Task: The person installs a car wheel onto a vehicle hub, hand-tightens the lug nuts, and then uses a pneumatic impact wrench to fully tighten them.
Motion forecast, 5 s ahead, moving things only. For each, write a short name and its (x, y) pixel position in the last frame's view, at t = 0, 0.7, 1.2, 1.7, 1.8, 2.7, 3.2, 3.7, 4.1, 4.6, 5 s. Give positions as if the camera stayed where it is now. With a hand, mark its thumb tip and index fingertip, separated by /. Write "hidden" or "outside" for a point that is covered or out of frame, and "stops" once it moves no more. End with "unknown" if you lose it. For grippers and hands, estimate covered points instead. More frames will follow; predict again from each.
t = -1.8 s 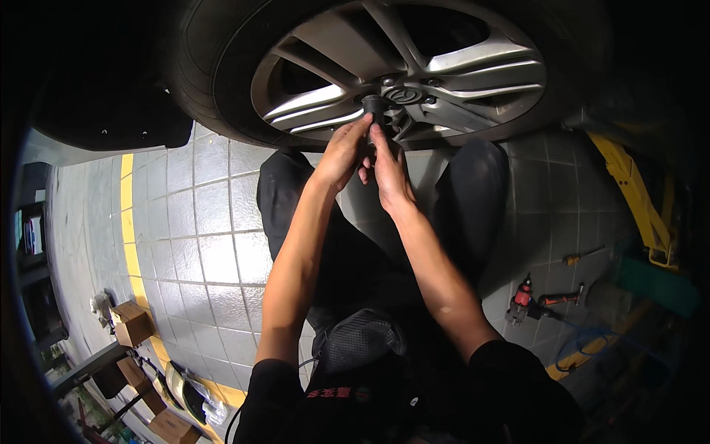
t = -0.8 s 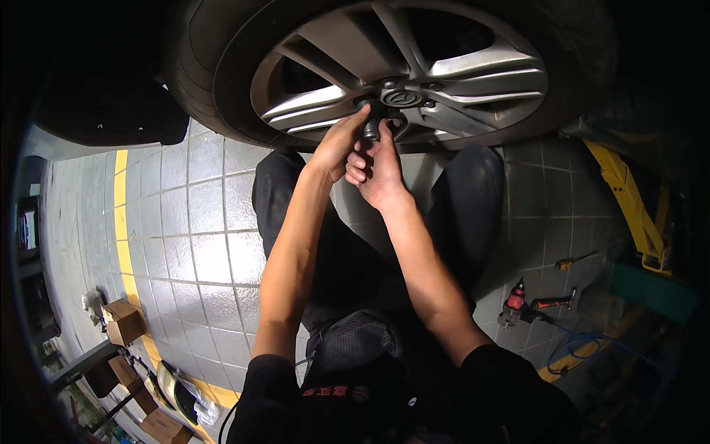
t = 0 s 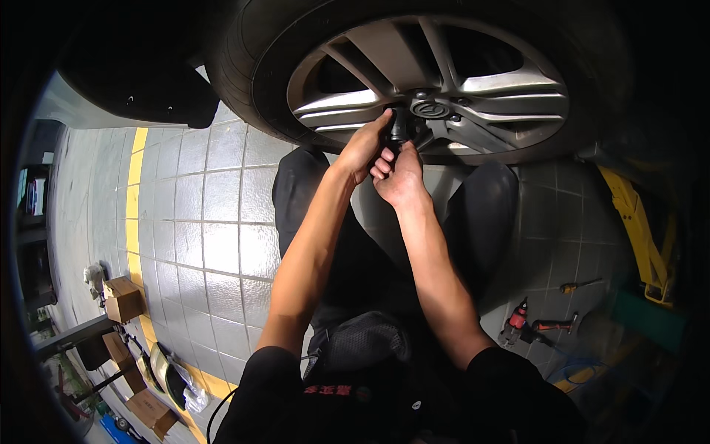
black lug nut socket: (398, 125) (401, 134) (400, 131) (390, 126) (395, 126) (392, 125) (391, 127) (393, 125) (416, 113) stops
left hand: (389, 112)/(398, 136) (399, 111)/(402, 130) (402, 108)/(404, 132) (387, 109)/(394, 129) (394, 111)/(398, 128) (387, 111)/(389, 139) (390, 111)/(391, 133) (391, 114)/(396, 131) (407, 120)/(418, 140) (421, 99)/(416, 126) (421, 93)/(426, 118)
right hand: (401, 134)/(387, 142) (411, 125)/(397, 139) (409, 127)/(397, 138) (399, 129)/(382, 142) (403, 124)/(386, 140) (405, 121)/(382, 145) (405, 118)/(380, 140) (405, 120)/(389, 145) (416, 130)/(399, 146) (441, 113)/(407, 133) (433, 114)/(410, 129)

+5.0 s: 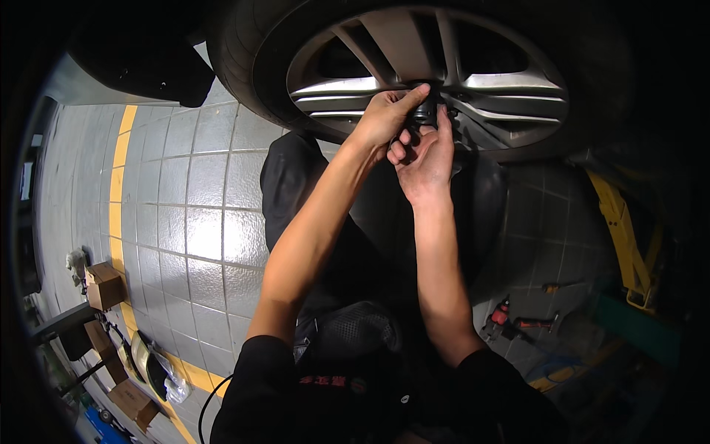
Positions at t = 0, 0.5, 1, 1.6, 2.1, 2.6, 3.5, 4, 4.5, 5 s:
left hand: (427, 87)/(430, 111) (430, 88)/(427, 110) (425, 87)/(428, 117) (439, 91)/(426, 113) (437, 88)/(433, 110) (438, 97)/(433, 119) (420, 90)/(413, 119) (426, 91)/(416, 110) (427, 89)/(420, 113) (430, 88)/(426, 114)
right hand: (437, 108)/(413, 120) (444, 109)/(414, 113) (436, 110)/(412, 119) (443, 105)/(419, 117) (443, 108)/(428, 124) (447, 104)/(430, 126) (436, 111)/(408, 121) stops

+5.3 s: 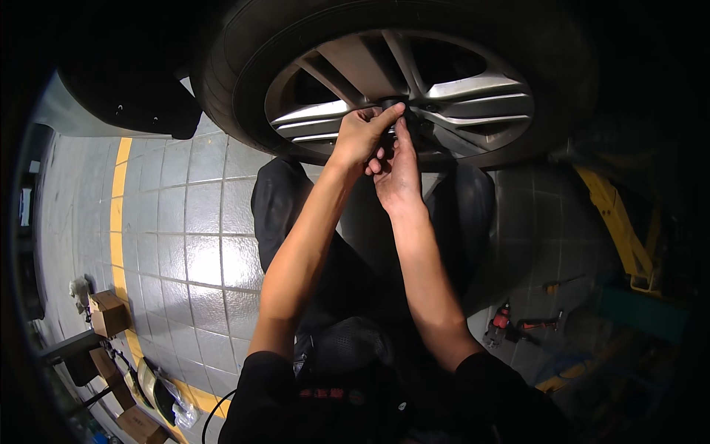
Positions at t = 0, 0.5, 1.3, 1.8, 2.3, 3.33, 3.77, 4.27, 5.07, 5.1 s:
black lug nut socket: (393, 120) (397, 121) (389, 121) (374, 108) (368, 106) (357, 98) (375, 109) (388, 113) stops
red and grey pneumatic impact wrench: (498, 323) (498, 323) (498, 323) (498, 323) (495, 325) (484, 331) (486, 320) (490, 310) (394, 213) (395, 213)
left hand: (400, 105)/(387, 131) (392, 104)/(395, 132) (386, 106)/(381, 136) (367, 92)/(379, 102) (367, 90)/(355, 104) (356, 87)/(346, 98) (371, 93)/(369, 104) (373, 100)/(403, 128) (382, 146)/(414, 153) (382, 146)/(414, 153)
right hand: (410, 122)/(381, 137) (412, 122)/(386, 140) (406, 114)/(376, 140) (455, 160)/(438, 153) (499, 343)/(510, 333) (473, 341)/(485, 345) (473, 334)/(475, 339) (484, 330)/(509, 299) (433, 242)/(438, 204) (434, 241)/(439, 203)

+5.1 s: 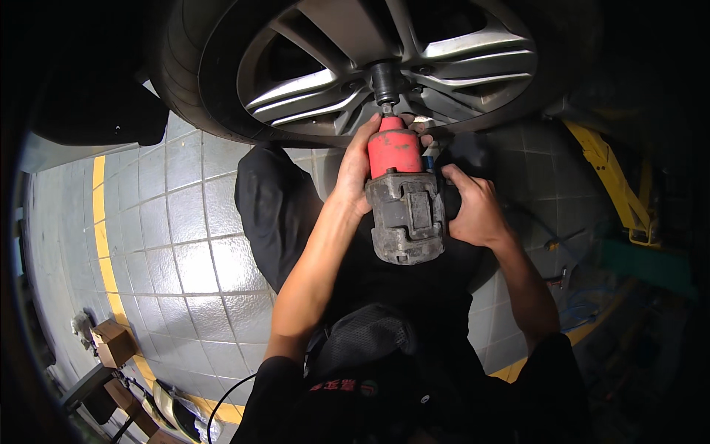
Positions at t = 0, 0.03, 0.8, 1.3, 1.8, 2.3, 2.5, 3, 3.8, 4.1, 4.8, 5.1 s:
black lug nut socket: (384, 83) (384, 83) (386, 84) (389, 87) (387, 87) (399, 132) (423, 122) (420, 106) stops
red and grey pneumatic impact wrench: (401, 189) (401, 189) (406, 178) (408, 180) (407, 181) (426, 232) (439, 209) (438, 184) (438, 180) (439, 181) (439, 177) (434, 178)
left hand: (376, 116)/(413, 120) (377, 116)/(413, 120) (389, 133)/(406, 135) (394, 132)/(408, 132) (383, 128)/(415, 132) (401, 128)/(414, 143) (424, 122)/(434, 136) (412, 98)/(435, 107) (428, 138)/(435, 147) (423, 133)/(434, 141) (416, 96)/(432, 118) (413, 94)/(429, 117)
right hand: (442, 215)/(443, 174) (442, 214)/(444, 173) (461, 204)/(450, 162) (466, 198)/(453, 167) (464, 197)/(452, 164) (476, 231)/(461, 200) (479, 223)/(470, 191) (481, 200)/(470, 167) (480, 202)/(472, 173) (480, 197)/(469, 161) (485, 191)/(472, 158) (475, 188)/(463, 159)

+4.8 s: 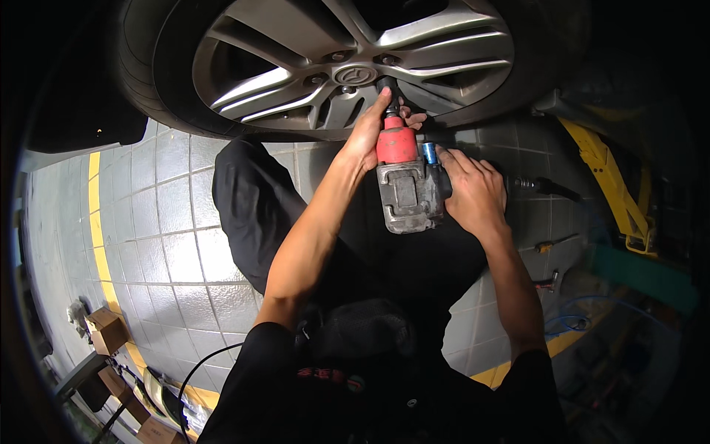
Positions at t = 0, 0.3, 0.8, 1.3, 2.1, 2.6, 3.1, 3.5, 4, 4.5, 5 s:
black lug nut socket: (388, 94) (387, 97) (389, 102) (323, 104) (322, 98) (326, 102) (325, 99) (331, 128) (396, 85) (396, 81) (394, 87)
red and grey pneumatic impact wrench: (404, 173) (398, 174) (405, 189) (342, 189) (337, 183) (340, 185) (337, 183) (351, 226) (405, 182) (410, 172) (414, 183)
left hand: (385, 88)/(404, 111) (382, 87)/(400, 110) (382, 100)/(403, 121) (313, 101)/(341, 108) (319, 126)/(340, 127) (322, 128)/(343, 129) (310, 105)/(347, 114) (336, 124)/(350, 143) (387, 81)/(415, 92) (380, 92)/(410, 102) (397, 112)/(412, 118)
right hand: (460, 189)/(445, 154) (449, 185)/(436, 154) (457, 200)/(442, 167) (407, 196)/(386, 159) (399, 200)/(387, 160) (398, 205)/(389, 171) (397, 200)/(379, 139) (414, 233)/(392, 180) (464, 209)/(451, 148) (474, 194)/(462, 147) (471, 203)/(465, 172)

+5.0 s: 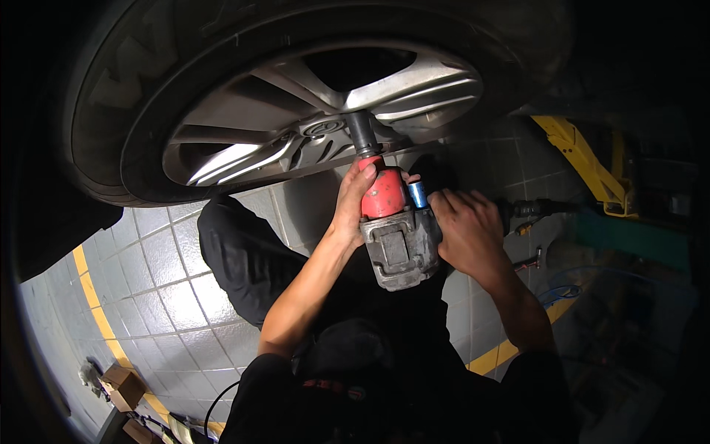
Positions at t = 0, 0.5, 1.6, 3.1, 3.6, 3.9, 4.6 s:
black lug nut socket: (362, 132) (357, 131) (320, 148) (320, 166) (317, 169) (314, 156) (318, 139)
red and grey pneumatic impact wrench: (394, 225) (383, 220) (344, 223) (355, 252) (351, 251) (349, 246) (353, 231)
left hand: (369, 164)/(383, 162) (340, 138)/(382, 143) (321, 144)/(332, 151) (322, 184)/(345, 193) (310, 185)/(343, 192) (306, 175)/(345, 176) (306, 132)/(337, 131)
right hand: (448, 230)/(439, 205) (443, 224)/(423, 169) (396, 223)/(377, 190) (405, 246)/(387, 220) (405, 245)/(386, 220) (410, 244)/(389, 216) (421, 230)/(395, 193)

